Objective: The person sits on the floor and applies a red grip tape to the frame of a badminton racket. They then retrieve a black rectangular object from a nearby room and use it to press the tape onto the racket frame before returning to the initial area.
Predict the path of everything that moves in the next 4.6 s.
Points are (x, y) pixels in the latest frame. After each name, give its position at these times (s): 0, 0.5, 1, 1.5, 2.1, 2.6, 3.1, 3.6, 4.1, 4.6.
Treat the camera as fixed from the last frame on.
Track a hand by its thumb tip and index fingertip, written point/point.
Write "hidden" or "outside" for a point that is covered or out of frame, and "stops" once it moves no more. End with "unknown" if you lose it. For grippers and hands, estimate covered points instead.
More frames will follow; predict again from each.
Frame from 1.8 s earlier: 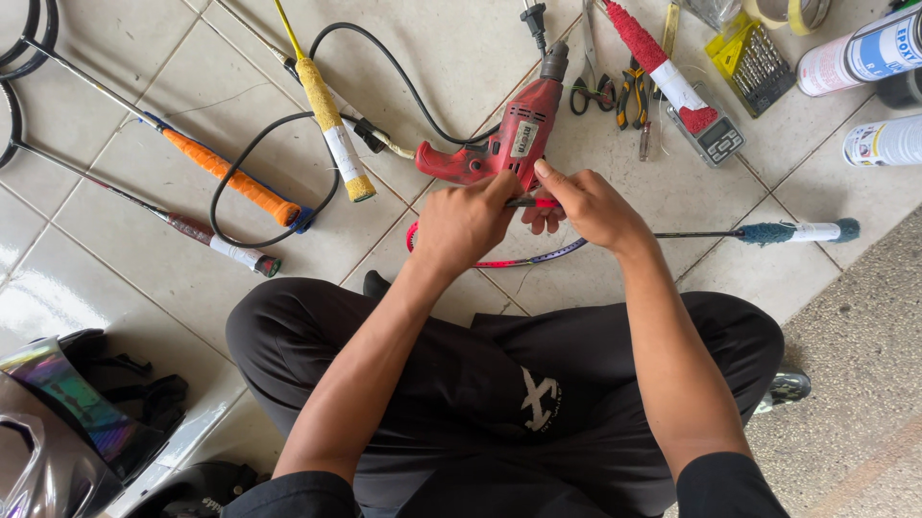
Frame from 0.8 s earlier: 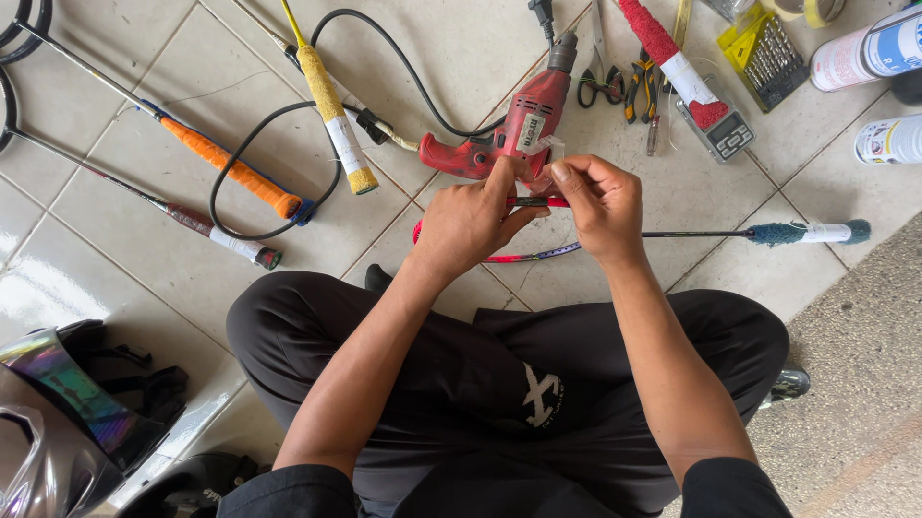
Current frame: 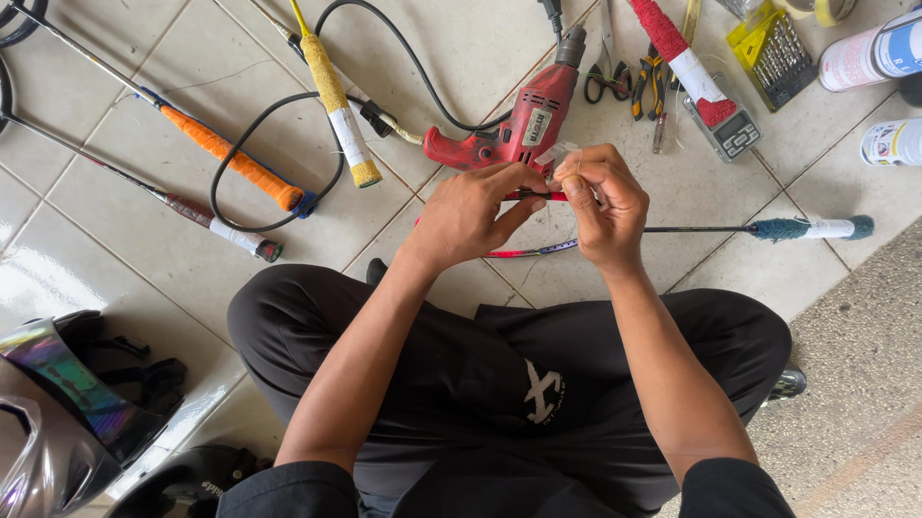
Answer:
pink and navy badminton racket with blue grip: (562, 246) (569, 252) (587, 245) (557, 237) (550, 228) (556, 230) (556, 228) (547, 236) (586, 227) (554, 241)
left hand: (541, 202)/(543, 187) (530, 230)/(533, 223) (526, 224)/(536, 194) (534, 250)/(548, 221) (541, 254)/(502, 286) (533, 268)/(500, 283) (535, 257)/(496, 280) (537, 262)/(496, 271) (522, 223)/(503, 225) (518, 210)/(520, 212)
right hand: (569, 173)/(561, 177) (581, 220)/(569, 186) (586, 162)/(612, 182) (569, 231)/(564, 257) (557, 251)/(561, 276) (555, 253)/(566, 278) (552, 244)/(584, 273) (553, 237)/(575, 268) (538, 210)/(535, 207) (553, 191)/(549, 196)

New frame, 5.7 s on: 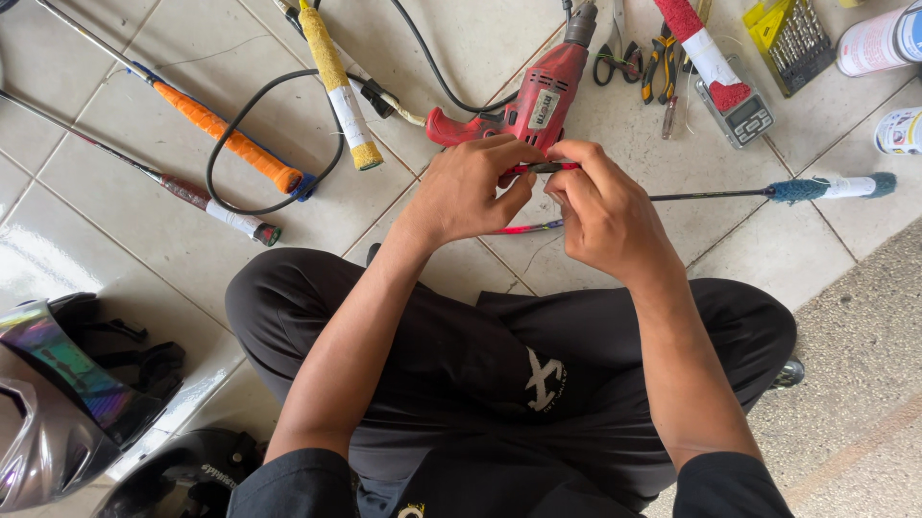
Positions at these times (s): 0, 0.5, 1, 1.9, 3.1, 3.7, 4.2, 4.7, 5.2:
pink and navy badminton racket with blue grip: (553, 224) (573, 224) (581, 226) (576, 226) (567, 230) (578, 225) (584, 229) (584, 230) (570, 232)
left hand: (531, 179)/(540, 166) (549, 196)/(542, 188) (538, 187)/(544, 187) (527, 170)/(542, 155) (540, 189)/(537, 179) (537, 182)/(551, 171) (533, 177)/(544, 171) (534, 173)/(540, 161) (527, 186)/(544, 169)
right hand: (557, 184)/(557, 195) (588, 168)/(572, 163) (590, 172)/(573, 190) (550, 182)/(547, 182) (566, 198)/(583, 213) (572, 167)/(562, 211) (561, 176)/(563, 210) (549, 173)/(547, 178) (551, 187)/(549, 185)

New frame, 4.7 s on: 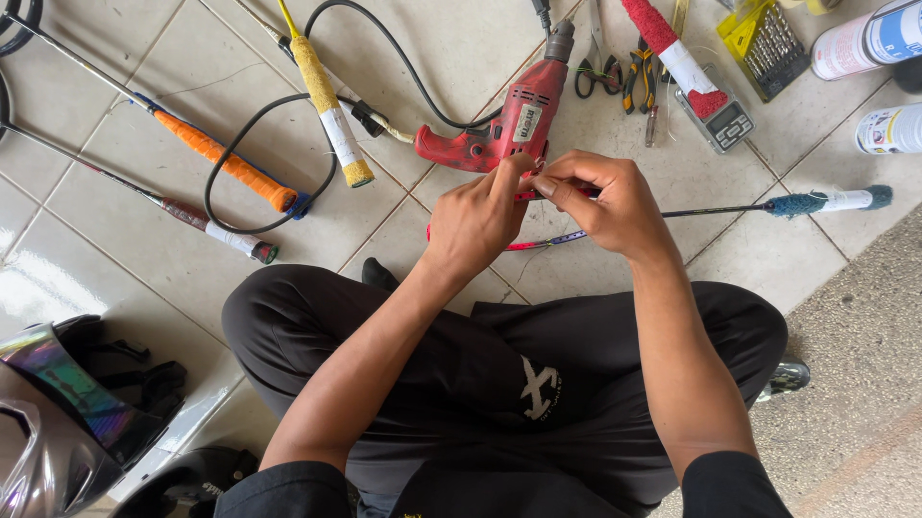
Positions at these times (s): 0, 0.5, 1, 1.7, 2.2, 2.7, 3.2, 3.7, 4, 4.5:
pink and navy badminton racket with blue grip: (571, 236) (557, 238) (557, 242) (548, 246) (568, 233) (572, 228) (567, 230) (567, 229) (568, 233) (576, 227)
left hand: (521, 183)/(525, 171) (514, 195)/(530, 179) (505, 188)/(526, 177) (521, 200)/(517, 189) (512, 179)/(522, 181) (515, 193)/(524, 191) (520, 184)/(513, 181) (513, 188)/(510, 176) (507, 186)/(503, 165) (516, 190)/(528, 169)
right hand: (534, 182)/(533, 186) (537, 195)/(535, 194) (535, 198)/(537, 193) (528, 211)/(527, 212) (566, 171)/(547, 184) (550, 160)/(542, 155) (561, 179)/(558, 182) (569, 196)/(567, 203) (570, 181)/(563, 185) (604, 156)/(612, 128)

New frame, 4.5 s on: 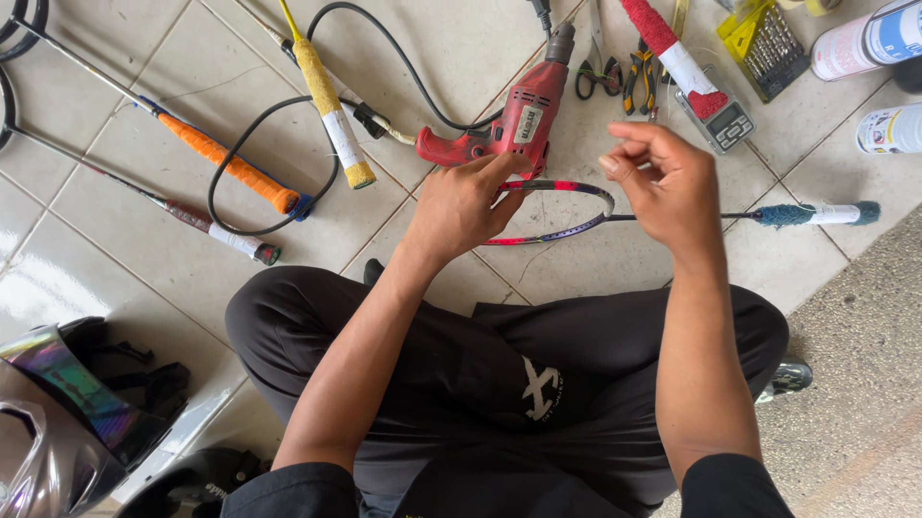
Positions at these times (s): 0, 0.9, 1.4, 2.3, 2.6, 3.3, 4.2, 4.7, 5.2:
pink and navy badminton racket with blue grip: (579, 229) (581, 216) (577, 202) (619, 215) (619, 233) (619, 266) (615, 254) (625, 254) (642, 251)
red electric drill: (524, 119) (524, 119) (524, 119) (524, 119) (524, 119) (524, 119) (514, 120) (511, 129) (505, 138)
left hand: (519, 192)/(531, 171) (528, 180)/(512, 165) (520, 167)/(506, 144) (549, 203)/(505, 190) (558, 207)/(518, 201) (541, 198)/(504, 221) (499, 144)/(480, 108) (468, 190)/(487, 140) (467, 200)/(481, 152)
right hand: (606, 158)/(614, 131) (614, 125)/(626, 112) (585, 166)/(576, 164) (645, 218)/(638, 231) (644, 227)/(636, 236) (607, 204)/(604, 219) (581, 184)/(585, 197) (586, 198)/(592, 203) (588, 182)/(594, 195)

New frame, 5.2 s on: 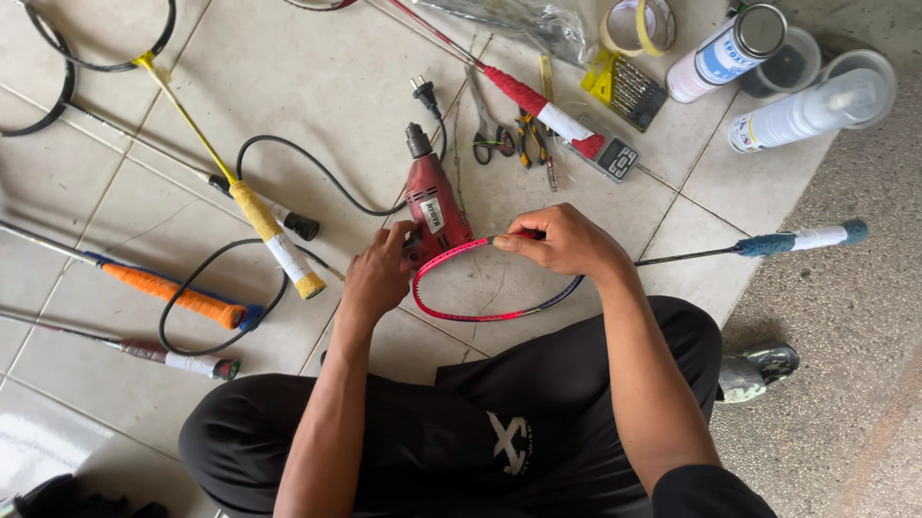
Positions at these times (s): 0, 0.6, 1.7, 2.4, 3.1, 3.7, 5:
pink and navy badminton racket with blue grip: (565, 292) (557, 286) (518, 268) (517, 227) (524, 253) (509, 282) (548, 314)
left hand: (409, 276)/(411, 232) (403, 273)/(407, 217) (410, 231)/(393, 256) (395, 286)/(364, 288) (407, 295)/(368, 297) (400, 236)/(383, 278) (401, 239)/(416, 226)
right hand: (500, 243)/(511, 252) (503, 238)/(508, 245) (512, 224)/(513, 257) (502, 295)/(501, 279) (488, 310)/(455, 303) (489, 253)/(487, 240) (529, 227)/(503, 216)

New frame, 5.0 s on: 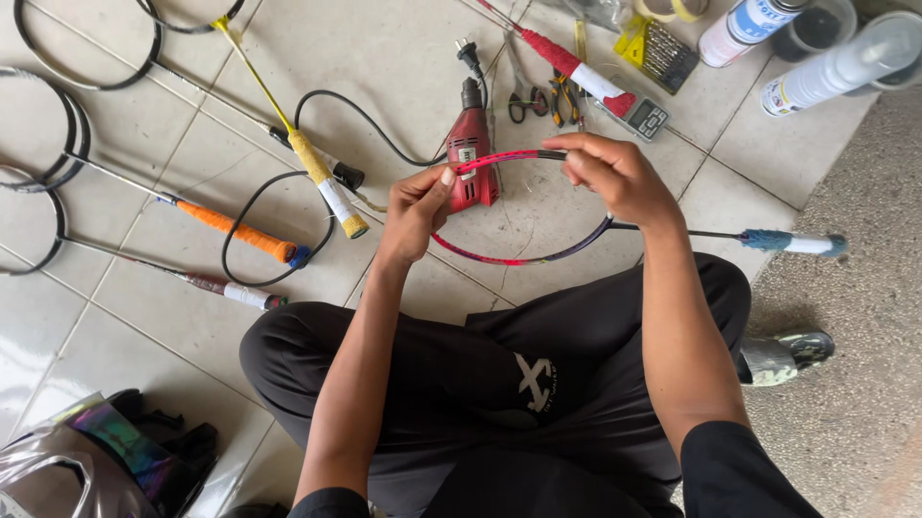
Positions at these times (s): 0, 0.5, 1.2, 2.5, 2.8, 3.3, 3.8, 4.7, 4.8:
pink and navy badminton racket with blue grip: (585, 242) (608, 265) (605, 264) outside outside outside hidden hidden hidden
left hand: (450, 175)/(464, 164) (450, 179)/(468, 167) (448, 179)/(464, 167) (803, 353)/(699, 385) (813, 320)/(710, 376) outside unknown
right hand: (571, 152)/(547, 146) (571, 172)/(547, 139) (568, 166)/(555, 149) outside outside outside unknown

